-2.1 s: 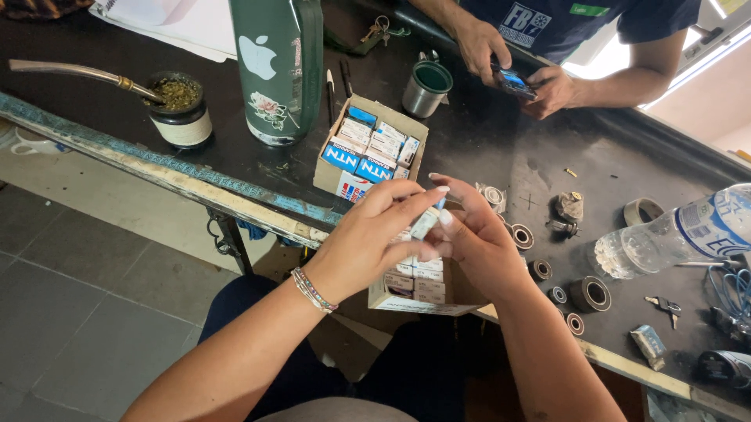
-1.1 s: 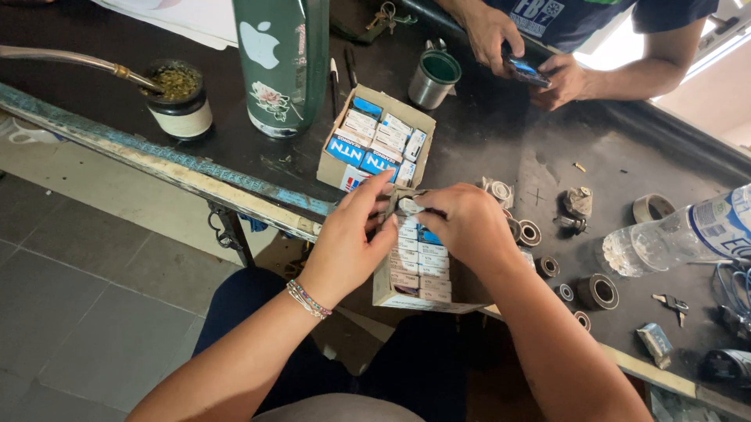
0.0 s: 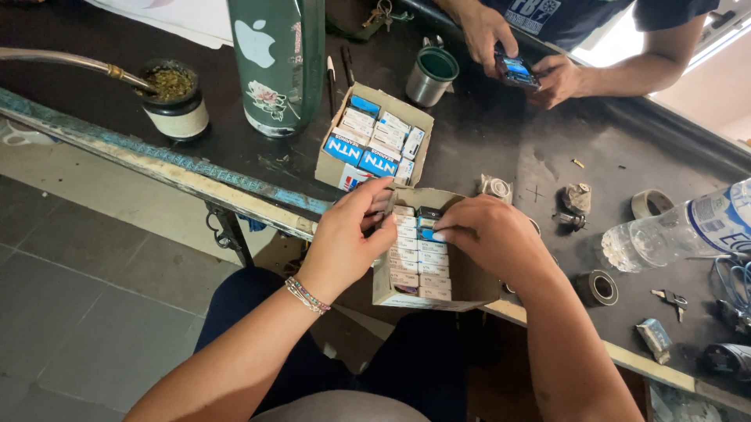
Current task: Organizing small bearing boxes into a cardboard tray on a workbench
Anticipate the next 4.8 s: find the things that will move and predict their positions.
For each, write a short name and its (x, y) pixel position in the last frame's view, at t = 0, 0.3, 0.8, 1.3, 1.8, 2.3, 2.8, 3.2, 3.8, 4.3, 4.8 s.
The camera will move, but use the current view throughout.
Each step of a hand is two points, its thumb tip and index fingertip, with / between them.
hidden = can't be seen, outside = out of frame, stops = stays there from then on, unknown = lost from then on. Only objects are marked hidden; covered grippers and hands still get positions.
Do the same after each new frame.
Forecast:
cardboard tray with two rows of small boxes: (432, 250) (431, 251) (436, 253) (446, 260) (446, 260) (446, 260) (440, 253) (434, 250) stops
small blue bearing box: (429, 234) (430, 231) (451, 217) (458, 245) (458, 243) (454, 227) (437, 228) (433, 235) (430, 236) (438, 235) (438, 235)
left hand: (392, 218)/(391, 177) (392, 218)/(391, 177) (396, 220)/(408, 181) (470, 284)/(476, 218) (476, 260)/(476, 207) (436, 243)/(502, 167) (406, 211)/(415, 160) (402, 205)/(422, 167) (403, 205)/(425, 183) (402, 211)/(424, 187) (391, 213)/(387, 176)
right hand: (444, 236)/(442, 229) (444, 235)/(443, 224) (466, 216)/(467, 208) (469, 233)/(469, 221) (502, 277)/(454, 231) (449, 239)/(462, 211) (447, 245)/(444, 219) (449, 251)/(438, 233) (451, 245)/(441, 244) (452, 251)/(430, 244) (444, 228)/(446, 227)

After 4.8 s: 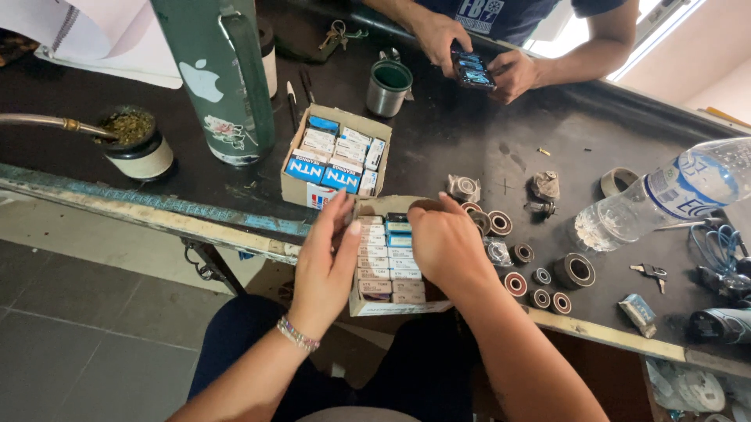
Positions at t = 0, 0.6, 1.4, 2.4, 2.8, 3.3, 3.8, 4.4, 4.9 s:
cardboard tray with two rows of small boxes: (401, 258) (415, 251) (421, 252) (417, 250) (419, 241) stops
silver bearing in clear wrapper: (464, 188) (464, 188) (464, 188) (464, 188) (464, 188) (467, 181) (452, 229) (449, 229) (441, 217)
left hand: (352, 225)/(345, 190) (360, 257)/(351, 212) (371, 242)/(365, 215) (386, 299)/(383, 222) (385, 293)/(383, 226) (388, 292)/(387, 225) (388, 295)/(386, 226) (388, 296)/(386, 225) (388, 287)/(385, 223)
right hand: (417, 233)/(420, 231) (469, 284)/(466, 248) (447, 316)/(460, 301) (451, 321)/(463, 295) (486, 210)/(489, 186) (464, 186)/(469, 177) (450, 247)/(438, 215) (449, 249)/(442, 213) (474, 228)/(482, 192)

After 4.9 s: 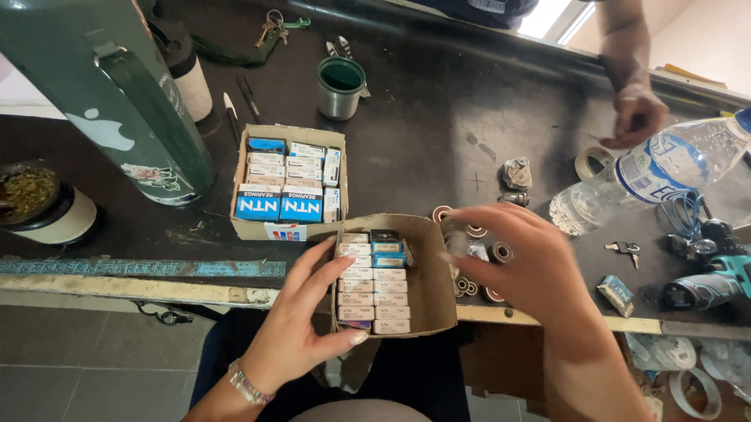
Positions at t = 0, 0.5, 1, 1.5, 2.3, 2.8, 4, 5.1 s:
gray plastic-wrapped bearing: (458, 243) (514, 354) (519, 365) (513, 369) (452, 272) (415, 253) (417, 247) (417, 247)
left hand: (363, 332)/(351, 258) (407, 252)/(424, 244) (395, 251)/(423, 240) (397, 252)/(443, 243) (422, 235)/(455, 230) (409, 207)/(439, 201) (355, 335)/(355, 263) (362, 339)/(362, 263)
right hand: (447, 256)/(451, 218) (506, 373)/(519, 329) (514, 385)/(525, 343) (508, 387)/(513, 347) (438, 295)/(455, 258) (423, 270)/(419, 248) (534, 300)/(549, 284) (550, 273)/(575, 226)

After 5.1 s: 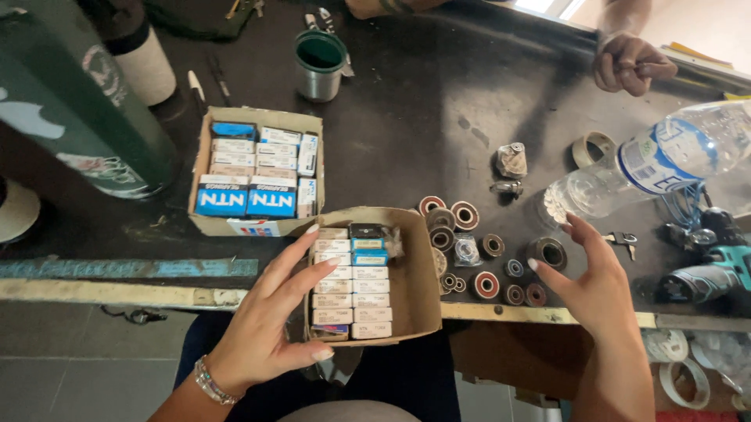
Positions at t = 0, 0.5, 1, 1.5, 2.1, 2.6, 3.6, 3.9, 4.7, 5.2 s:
steel bearing with brown seal: (464, 216) (464, 214) (547, 219) (558, 251) stops
dull gray bearing: (440, 220) (440, 220) (440, 220) (440, 220) (440, 220) (461, 206) (403, 277) stops
steel bearing with red seal: (432, 207) (432, 207) (432, 207) (432, 207) (432, 207) (432, 207) (432, 207) (430, 205) (447, 206) (407, 312)
right hand: (540, 268)/(568, 217) (461, 234)/(458, 188) (530, 236)/(550, 189) (546, 277)/(560, 214) (486, 241)/(488, 210) (441, 215)/(470, 185) (452, 231)/(445, 179) (423, 226)/(428, 179) (444, 230)/(455, 174) (414, 279)/(410, 274)

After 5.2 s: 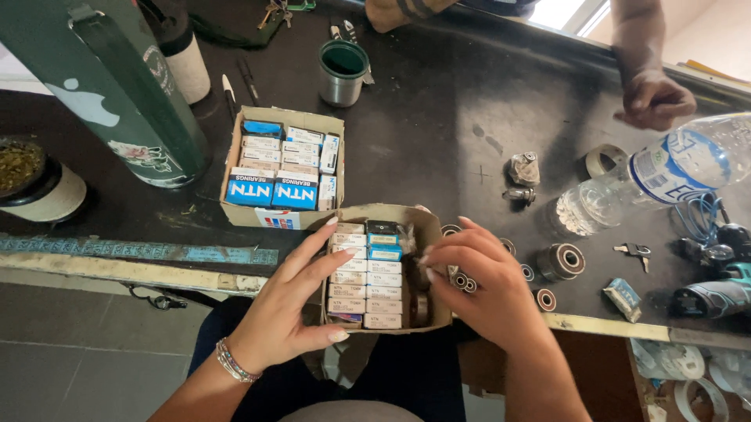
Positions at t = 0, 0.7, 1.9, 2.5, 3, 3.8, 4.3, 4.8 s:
large tan bearing: (451, 261) (451, 261) (451, 260) (429, 264) (510, 284) (509, 352) (505, 355) (440, 299)
left hand: (346, 329)/(351, 252) (347, 328)/(354, 252) (347, 329)/(344, 247) (346, 330)/(348, 249) (393, 309)/(408, 242) (411, 267)/(475, 236) (415, 274)/(463, 222) (420, 262)/(440, 207)
right hand: (430, 273)/(427, 267) (473, 251)/(454, 217) (444, 285)/(442, 237) (416, 288)/(420, 233) (492, 310)/(534, 248) (497, 384)/(530, 312) (494, 389)/(526, 314) (422, 327)/(452, 265)

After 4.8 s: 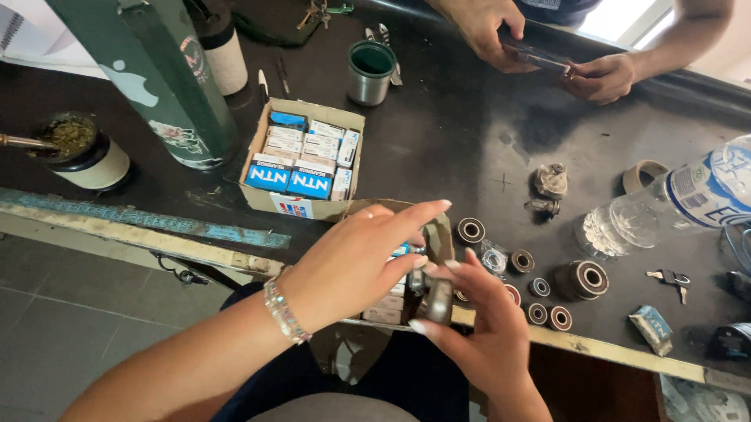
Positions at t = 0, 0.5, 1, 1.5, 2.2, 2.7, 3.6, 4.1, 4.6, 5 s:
large tan bearing: (439, 301) (420, 294) (404, 299) (414, 311) stops
steel bearing with black seal: (471, 231) (471, 231) (471, 231) (471, 231) (471, 231) (471, 231) (471, 231) (471, 231) (471, 231) (449, 225)
left hand: (419, 260)/(445, 206) (395, 306)/(447, 215) (391, 320)/(450, 245) (400, 306)/(461, 271) (383, 293)/(484, 279) (438, 249)/(472, 181) (331, 333)/(348, 243) (332, 334)/(352, 245) (334, 327)/(353, 246) (328, 319)/(347, 247)
right hand: (418, 327)/(453, 267) (401, 316)/(434, 250) (520, 324)/(530, 294) (512, 337)/(525, 307) (501, 343)/(512, 314) (498, 347)/(510, 318) (414, 376)/(434, 318) (412, 382)/(436, 323) (466, 250)/(475, 204) (443, 241)/(440, 222)

